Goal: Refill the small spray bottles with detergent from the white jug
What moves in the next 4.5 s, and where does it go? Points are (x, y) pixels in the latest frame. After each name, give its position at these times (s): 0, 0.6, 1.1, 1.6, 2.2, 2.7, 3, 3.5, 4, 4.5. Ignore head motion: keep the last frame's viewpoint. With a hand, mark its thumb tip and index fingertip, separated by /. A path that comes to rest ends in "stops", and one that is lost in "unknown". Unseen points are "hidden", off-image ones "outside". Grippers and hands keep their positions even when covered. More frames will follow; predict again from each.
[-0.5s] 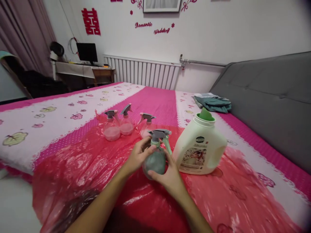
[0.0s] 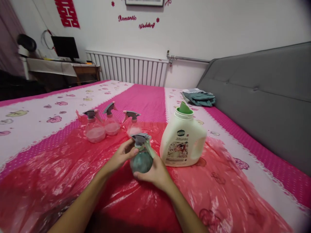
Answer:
gray and green spray head with tube: (141, 140) (142, 139) (143, 138) (145, 137) (146, 135) (146, 136) (146, 136) (146, 136) (145, 136) (144, 137)
right hand: (133, 175)/(140, 147) (135, 173)/(141, 151) (136, 170)/(142, 151) (136, 171)/(145, 152) stops

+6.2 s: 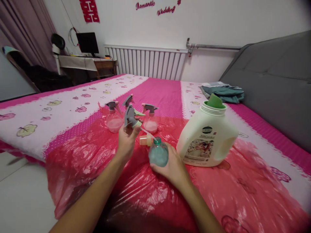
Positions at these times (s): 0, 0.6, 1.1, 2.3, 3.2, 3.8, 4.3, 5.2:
clear green spray bottle: (158, 154) (159, 154) (159, 154) (158, 155) (169, 149) (159, 149) (157, 122) (158, 112)
gray and green spray head with tube: (131, 118) (115, 112) (134, 119) (124, 138) stops
white detergent jug: (207, 137) (207, 137) (207, 137) (207, 137) (207, 137) (207, 137) (205, 138) (224, 130)
left hand: (139, 124)/(137, 120) (123, 118)/(124, 115) (140, 129)/(138, 122) (117, 144)/(121, 141) (169, 174)/(164, 137) (163, 166)/(155, 137) (159, 137)/(151, 114) (159, 127)/(151, 102)
right hand: (153, 163)/(161, 143) (153, 164)/(160, 144) (153, 163)/(161, 143) (153, 164)/(160, 145) (160, 156)/(173, 138) (172, 151)/(177, 134) (225, 131)/(231, 126) (225, 132)/(235, 126)

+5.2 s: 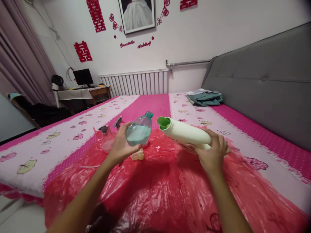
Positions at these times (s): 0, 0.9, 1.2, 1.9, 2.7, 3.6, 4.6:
clear green spray bottle: (139, 131) (138, 141) (139, 138) (142, 132) (143, 130) (145, 127) (147, 125)
left hand: (141, 143)/(133, 123) (138, 153)/(134, 132) (139, 152)/(136, 129) (137, 144)/(139, 123) (138, 141)/(141, 121) (139, 137)/(139, 118) (141, 136)/(141, 115)
right hand: (190, 138)/(202, 130) (184, 144)/(195, 132) (185, 144)/(197, 131) (190, 138)/(200, 129) (191, 138)/(198, 126) (193, 137)/(200, 126) (194, 137)/(200, 127)

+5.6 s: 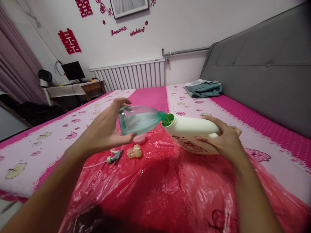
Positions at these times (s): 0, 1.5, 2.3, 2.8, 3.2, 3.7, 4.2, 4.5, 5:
clear green spray bottle: (140, 120) (142, 117) (143, 116) (143, 114) (144, 114) (145, 111) (148, 107) (151, 103) (160, 99)
left hand: (135, 133)/(130, 106) (137, 130)/(130, 105) (138, 128)/(134, 100) (137, 124)/(134, 99) (138, 124)/(135, 99) (140, 121)/(139, 95) (146, 116)/(145, 89) (151, 110)/(151, 86) (162, 103)/(162, 78)

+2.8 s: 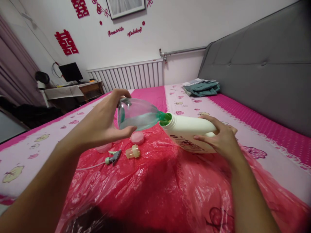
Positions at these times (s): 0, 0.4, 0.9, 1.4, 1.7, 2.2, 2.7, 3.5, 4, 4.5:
clear green spray bottle: (139, 115) (139, 114) (140, 111) (143, 107) (146, 104) (155, 99) (165, 96) (170, 96) (169, 95) (170, 93)
white detergent jug: (192, 133) (192, 133) (193, 132) (193, 133) (194, 133) (194, 133) (195, 132) (196, 133) (197, 132) (200, 133)
left hand: (133, 125)/(130, 99) (134, 125)/(130, 99) (135, 122)/(135, 95) (141, 116)/(140, 90) (145, 111)/(146, 87) (157, 103)/(157, 79) (173, 96)/(172, 75) (178, 98)/(177, 78) (178, 98)/(176, 78) (176, 94)/(172, 75)
right hand: (191, 132)/(198, 119) (192, 133)/(198, 119) (192, 132)/(198, 119) (192, 133)/(198, 119) (193, 132)/(199, 119) (193, 131)/(199, 119) (194, 131)/(200, 119) (195, 132)/(201, 119) (195, 133)/(202, 119) (198, 132)/(205, 119)

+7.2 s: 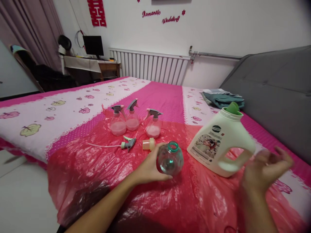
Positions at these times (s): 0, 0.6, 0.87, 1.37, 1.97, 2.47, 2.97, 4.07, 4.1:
clear green spray bottle: (170, 159) (173, 159) (174, 156) (171, 159) (163, 162) (163, 162) (163, 161) (169, 156) (169, 156)
gray and green spray head with tube: (129, 143) (129, 143) (131, 143) (124, 127) (125, 105) (122, 108) (140, 118) (158, 133) (159, 133)
left hand: (176, 182)/(169, 147) (171, 177)/(167, 146) (131, 142)/(133, 138) (124, 134)/(124, 131) (136, 118)/(134, 109) (136, 121)/(131, 114) (152, 131)/(146, 122) (164, 146)/(163, 136) (165, 145)/(163, 136)
right hand: (258, 148)/(273, 145) (166, 170)/(173, 147) (167, 167)/(174, 147) (164, 170)/(171, 148) (158, 175)/(164, 151) (157, 175)/(163, 151) (158, 175)/(163, 151) (163, 167)/(172, 145) (163, 167)/(171, 145)

